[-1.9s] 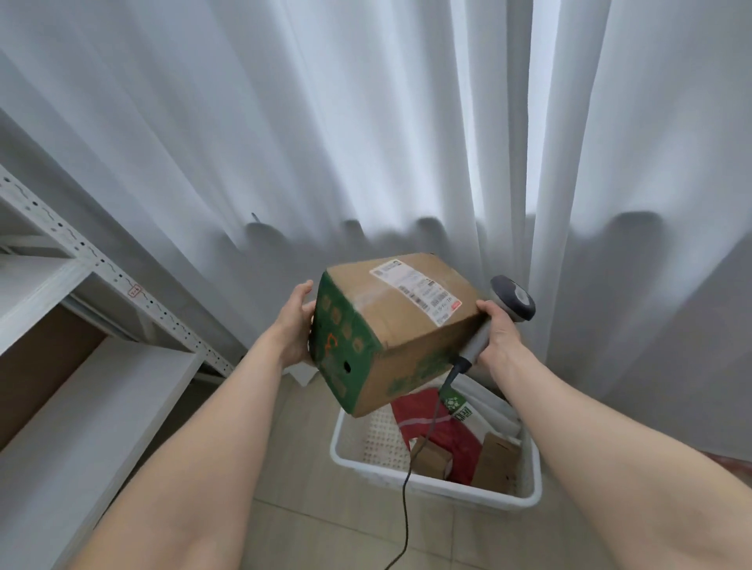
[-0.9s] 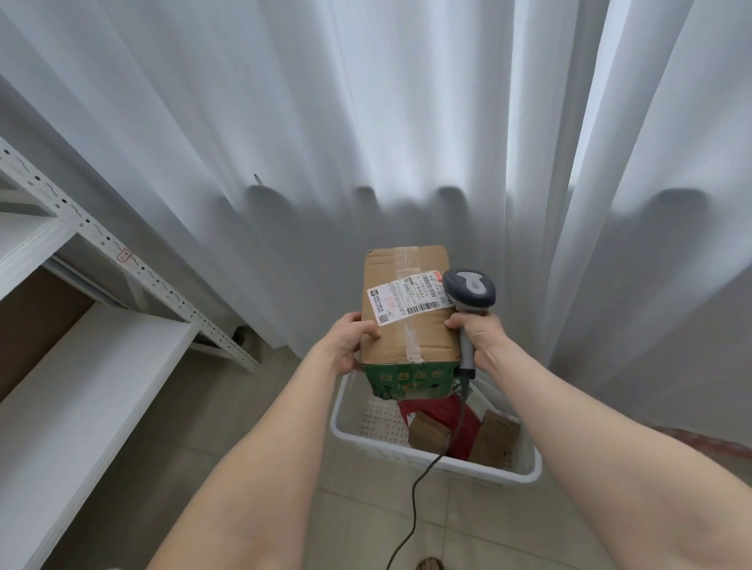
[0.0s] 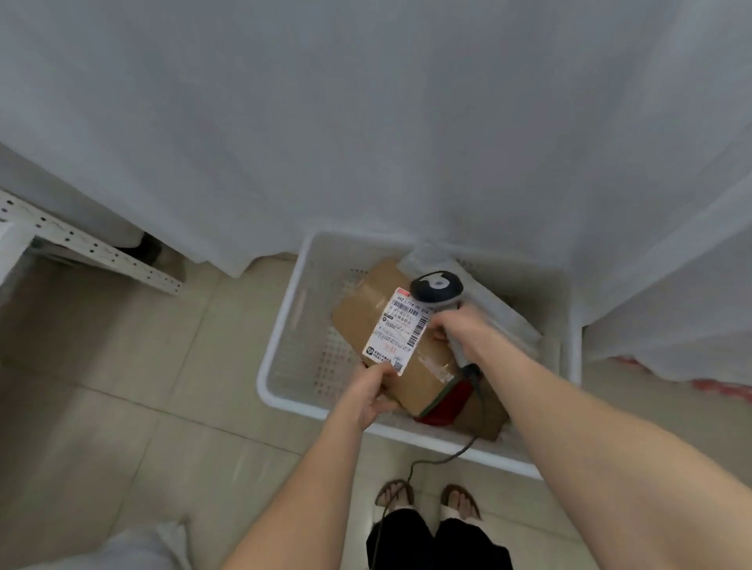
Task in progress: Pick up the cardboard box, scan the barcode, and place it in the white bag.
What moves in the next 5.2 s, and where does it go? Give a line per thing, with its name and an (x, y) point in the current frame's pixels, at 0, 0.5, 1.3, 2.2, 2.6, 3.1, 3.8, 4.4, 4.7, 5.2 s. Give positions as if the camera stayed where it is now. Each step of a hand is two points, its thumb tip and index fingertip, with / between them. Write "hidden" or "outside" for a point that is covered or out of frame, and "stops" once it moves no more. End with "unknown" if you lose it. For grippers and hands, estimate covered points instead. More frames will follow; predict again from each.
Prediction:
brown and green cardboard box: (397, 337) (382, 356) (375, 348) (400, 351) (406, 342) (418, 287) (404, 116) outside outside (280, 201)
gray corded barcode scanner: (443, 302) (448, 349) (426, 334) (457, 330) (477, 332) (523, 300) (653, 84) outside outside (482, 175)
left hand: (396, 376)/(397, 361) (368, 349)/(343, 338) (372, 352)/(366, 340) (369, 328)/(364, 350) (372, 321)/(360, 314) (369, 257)/(350, 255) (258, 42)/(232, 56) outside outside (177, 165)/(153, 181)
right hand: (428, 325)/(431, 317) (428, 359)/(438, 356) (404, 342)/(427, 335) (446, 343)/(452, 336) (446, 338)/(466, 337) (468, 299)/(499, 300) (585, 59)/(597, 101) outside outside (397, 171)/(448, 189)

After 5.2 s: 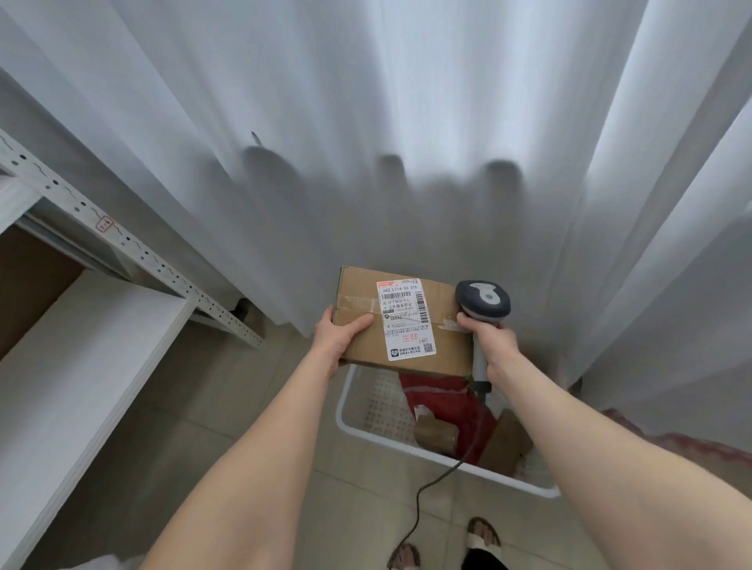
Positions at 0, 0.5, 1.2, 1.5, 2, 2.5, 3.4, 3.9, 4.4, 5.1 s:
brown and green cardboard box: (404, 321) (326, 380) (302, 366) (303, 398) (316, 431) outside hidden outside outside outside
gray corded barcode scanner: (482, 315) (416, 374) (404, 320) (422, 331) (442, 341) (388, 352) outside outside outside outside
left hand: (378, 313)/(347, 307) (320, 378)/(300, 363) (316, 326)/(278, 305) (309, 327)/(264, 303) (306, 328)/(250, 303) (151, 385)/(152, 394) outside outside outside outside
right hand: (451, 315)/(469, 315) (392, 374)/(411, 371) (382, 333)/(382, 331) (396, 347)/(398, 343) (412, 361)/(410, 355) (354, 372)/(379, 350) outside outside outside outside

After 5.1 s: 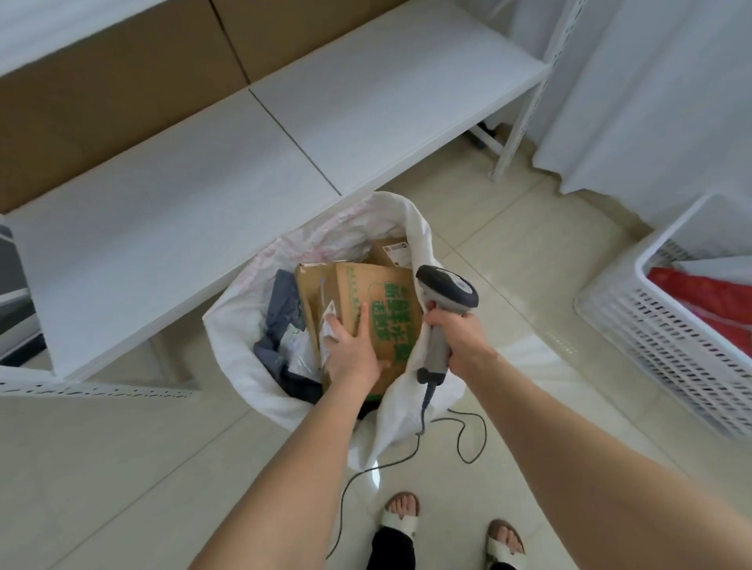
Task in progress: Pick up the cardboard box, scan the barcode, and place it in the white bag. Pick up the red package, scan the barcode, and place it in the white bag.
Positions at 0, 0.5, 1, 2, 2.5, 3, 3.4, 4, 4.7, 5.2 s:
brown and green cardboard box: (374, 323) (346, 330) (346, 330) (346, 330) (385, 366) (408, 373) (417, 342) (417, 342) hidden hidden
gray corded barcode scanner: (443, 309) (422, 316) (476, 268) (455, 339) (444, 331) (480, 349) (652, 324) outside outside outside
large white woven bag: (335, 329) (346, 343) (351, 325) (368, 365) (358, 351) (367, 359) (415, 344) (415, 344) hidden hidden
left hand: (389, 357)/(364, 300) (267, 352)/(248, 344) (233, 295)/(240, 267) (304, 339)/(292, 309) (371, 385)/(395, 345) (389, 378)/(403, 350) (531, 294)/(526, 269) outside outside outside
right hand: (424, 321)/(430, 319) (408, 328)/(415, 324) (454, 283)/(461, 277) (441, 355)/(445, 349) (425, 343)/(438, 337) (457, 365)/(465, 352) (608, 346)/(627, 342) outside outside outside

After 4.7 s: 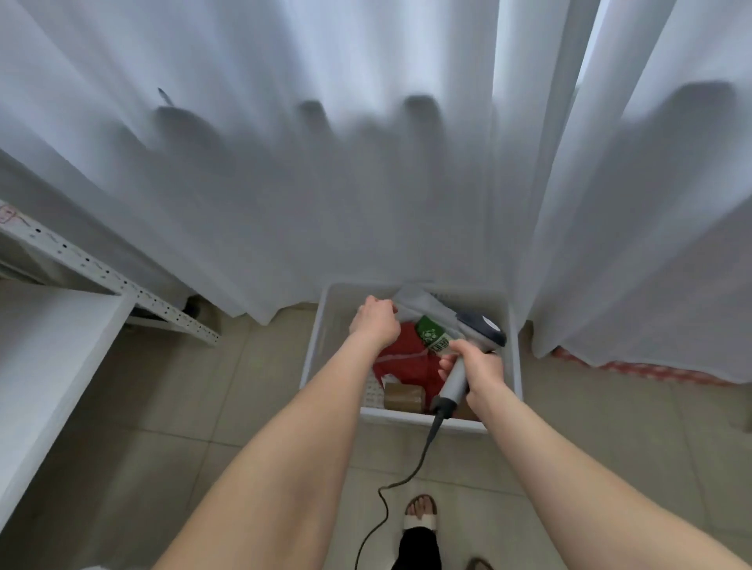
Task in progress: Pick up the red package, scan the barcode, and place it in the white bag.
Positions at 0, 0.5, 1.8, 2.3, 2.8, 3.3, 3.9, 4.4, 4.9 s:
gray corded barcode scanner: (471, 348) (474, 337) (453, 317) (476, 287) (519, 288) (503, 199) (518, 154) (501, 169) (465, 214)
red plastic mailer package: (409, 362) (409, 362) (413, 313) (402, 287) (398, 208) (315, 172) (276, 143) (283, 197) (254, 210)
left hand: (391, 318)/(393, 308) (420, 340)/(420, 335) (384, 293)/(383, 299) (379, 258)/(376, 256) (304, 200)/(324, 202) (185, 156)/(184, 158) (149, 167)/(142, 172) (175, 179)/(172, 186) (184, 212)/(159, 224)
right hand: (446, 346)/(450, 352) (456, 336)/(459, 341) (435, 321)/(438, 320) (453, 293)/(456, 292) (483, 289)/(484, 288) (431, 178)/(423, 190) (434, 184)/(467, 153) (432, 193)/(456, 171) (416, 219)/(423, 216)

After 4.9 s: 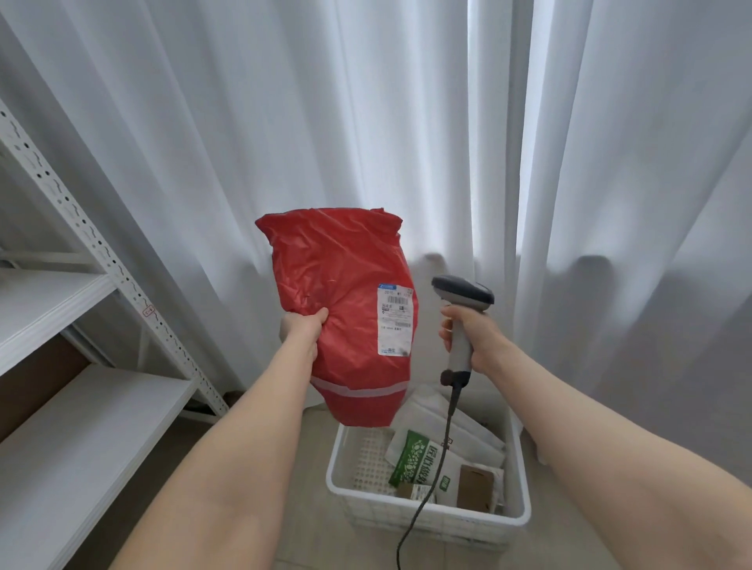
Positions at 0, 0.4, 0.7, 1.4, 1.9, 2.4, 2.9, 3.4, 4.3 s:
gray corded barcode scanner: (461, 313) (450, 321) (451, 322) (446, 318) (437, 317) (413, 327) (380, 385) (228, 547) outside
red plastic mailer package: (347, 311) (344, 313) (344, 311) (335, 316) (332, 318) (321, 324) (281, 374) (85, 551) outside
left hand: (327, 308)/(305, 315) (326, 314)/(303, 323) (327, 315)/(305, 323) (317, 319)/(296, 329) (311, 321)/(292, 330) (297, 326)/(279, 336) (227, 375)/(222, 391) outside outside
right hand: (439, 314)/(442, 313) (431, 326)/(430, 323) (434, 330)/(434, 328) (431, 326)/(429, 323) (420, 326)/(420, 324) (397, 335)/(396, 332) (354, 395)/(363, 386) outside/(203, 562) outside

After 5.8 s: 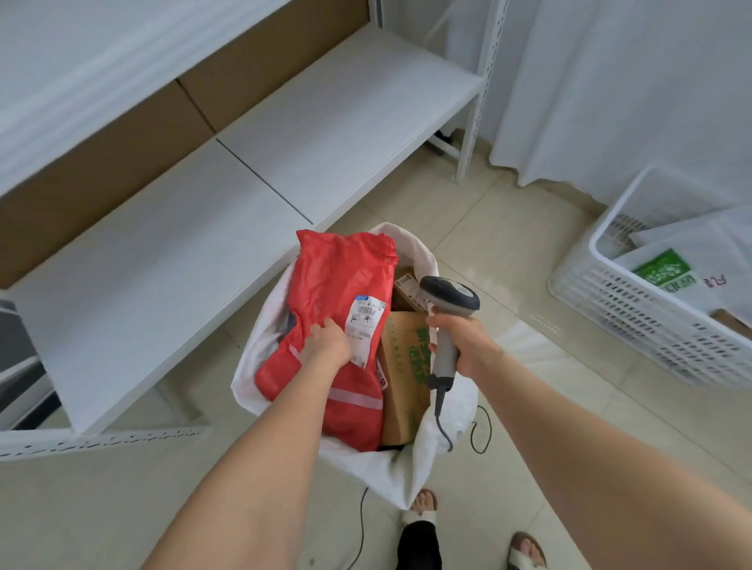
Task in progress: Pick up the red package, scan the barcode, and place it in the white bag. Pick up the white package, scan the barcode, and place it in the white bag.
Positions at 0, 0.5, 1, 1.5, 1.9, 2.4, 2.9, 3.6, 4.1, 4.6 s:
gray corded barcode scanner: (448, 315) (652, 284) outside outside outside outside outside outside outside outside
red plastic mailer package: (335, 333) (342, 285) (342, 285) (342, 285) (342, 285) (342, 285) (342, 285) (342, 285) (342, 285) hidden
white Vancl padded mailer: (699, 261) (699, 261) (699, 261) (699, 261) (699, 261) (699, 265) (727, 256) outside outside outside
left hand: (335, 342)/(323, 321) (495, 266)/(484, 251) outside outside outside outside outside outside outside outside
right hand: (424, 321)/(435, 314) (613, 295)/(623, 282) outside outside outside outside outside outside outside outside

